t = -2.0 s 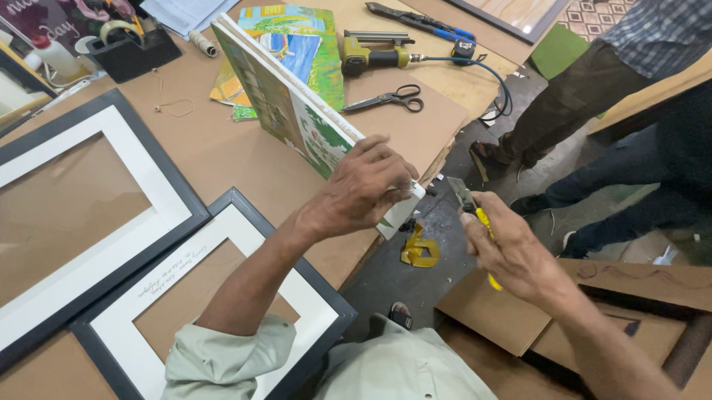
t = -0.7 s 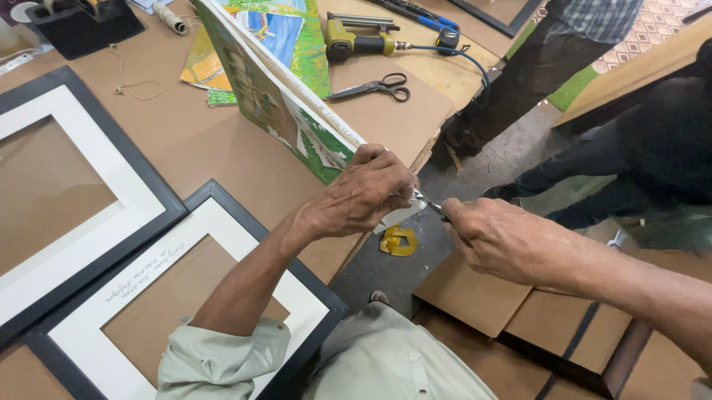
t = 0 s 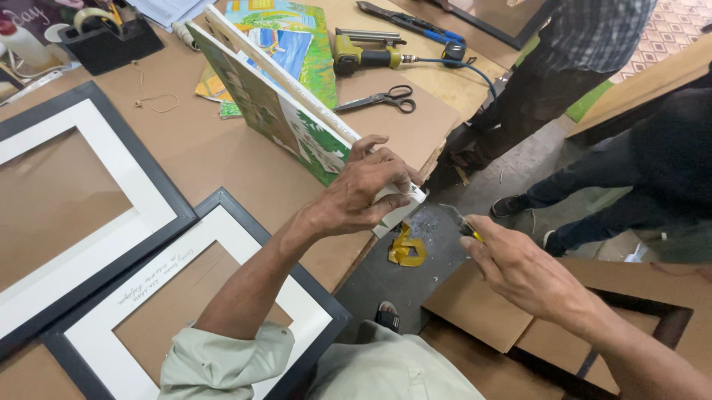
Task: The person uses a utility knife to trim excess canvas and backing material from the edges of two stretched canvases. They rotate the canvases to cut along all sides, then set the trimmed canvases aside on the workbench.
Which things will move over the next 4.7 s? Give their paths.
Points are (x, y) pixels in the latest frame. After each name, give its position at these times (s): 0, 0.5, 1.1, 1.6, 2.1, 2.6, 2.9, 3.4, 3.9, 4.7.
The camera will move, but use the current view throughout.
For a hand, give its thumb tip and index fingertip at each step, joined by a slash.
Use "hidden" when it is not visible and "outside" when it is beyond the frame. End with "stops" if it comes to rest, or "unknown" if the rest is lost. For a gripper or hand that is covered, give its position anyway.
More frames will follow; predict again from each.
yellow utility knife: (474, 233) (456, 215) (451, 244) (445, 228) (449, 228) (455, 217) (432, 204) (429, 209) (443, 232) (449, 241)
stretched canvas with green leaf painting: (291, 113) (292, 114) (292, 118) (306, 118) (294, 109) (287, 114) (281, 116) (280, 113) (288, 119) (290, 98)
left hand: (408, 205)/(408, 189) (397, 204)/(391, 188) (391, 202)/(384, 189) (383, 192)/(378, 185) (386, 194)/(380, 186) (397, 205)/(401, 189) (400, 210)/(408, 187) (399, 213)/(399, 194) (409, 219)/(407, 208) (395, 193)/(400, 170)
right hand: (467, 247)/(465, 219) (455, 233)/(455, 205) (455, 253)/(454, 246) (453, 251)/(451, 232) (452, 245)/(466, 239) (459, 234)/(451, 204) (434, 227)/(431, 204) (437, 232)/(438, 214) (469, 258)/(458, 239) (432, 229)/(435, 216)

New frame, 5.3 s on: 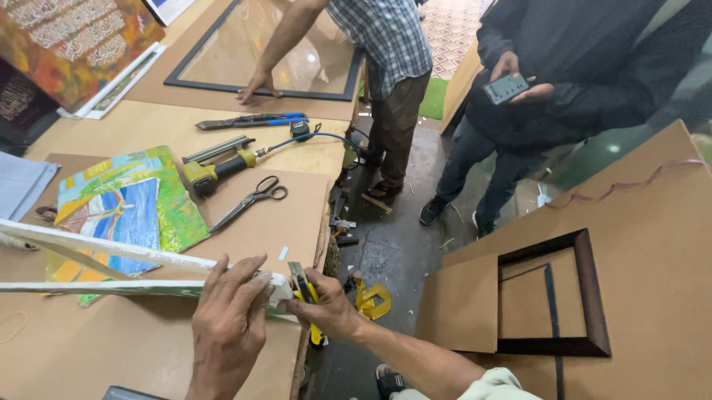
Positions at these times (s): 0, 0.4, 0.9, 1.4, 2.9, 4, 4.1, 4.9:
yellow utility knife: (308, 298) (302, 299) (300, 286) (397, 246) (352, 300) (298, 292) (297, 293) (301, 311)
stretched canvas with green leaf painting: (133, 276) (136, 279) (132, 267) (145, 281) (173, 277) (155, 290) (154, 290) (152, 276)
left hand: (266, 292)/(265, 275) (260, 296)/(264, 286) (257, 288)/(253, 280) (252, 289)/(249, 271) (262, 292)/(249, 286) (257, 290)/(256, 280) (256, 293)/(255, 282) (251, 302)/(256, 284)
right hand: (284, 306)/(290, 292) (280, 311)/(287, 296) (277, 305)/(282, 287) (403, 219)/(387, 207) (342, 293)/(335, 288) (296, 302)/(289, 280) (295, 303)/(288, 280) (304, 313)/(296, 298)

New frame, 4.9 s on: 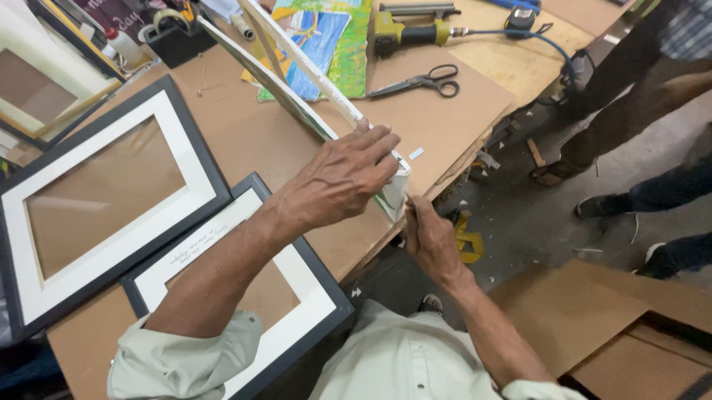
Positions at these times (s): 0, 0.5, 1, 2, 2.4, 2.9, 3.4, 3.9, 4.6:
yellow utility knife: (411, 211) (422, 197) (415, 195) (444, 238) (430, 245) (519, 195) (475, 141) (440, 135) (427, 151)
stretched canvas with green leaf painting: (306, 106) (310, 112) (308, 108) (310, 113) (334, 136) (344, 110) (326, 117) (313, 128) (319, 133)
left hand: (374, 176)/(387, 162) (382, 182)/(389, 163) (379, 179)/(389, 163) (378, 183)/(392, 160) (377, 143)/(379, 131) (254, 24)/outside (240, 52)/(229, 43) (250, 61)/(231, 52) (244, 37)/(229, 18)
right hand: (412, 215)/(413, 196) (413, 204)/(420, 179) (408, 200)/(417, 177) (424, 226)/(435, 211) (405, 237)/(423, 212) (479, 180)/(498, 163) (431, 124)/(451, 114) (396, 122)/(415, 109) (385, 156)/(400, 129)

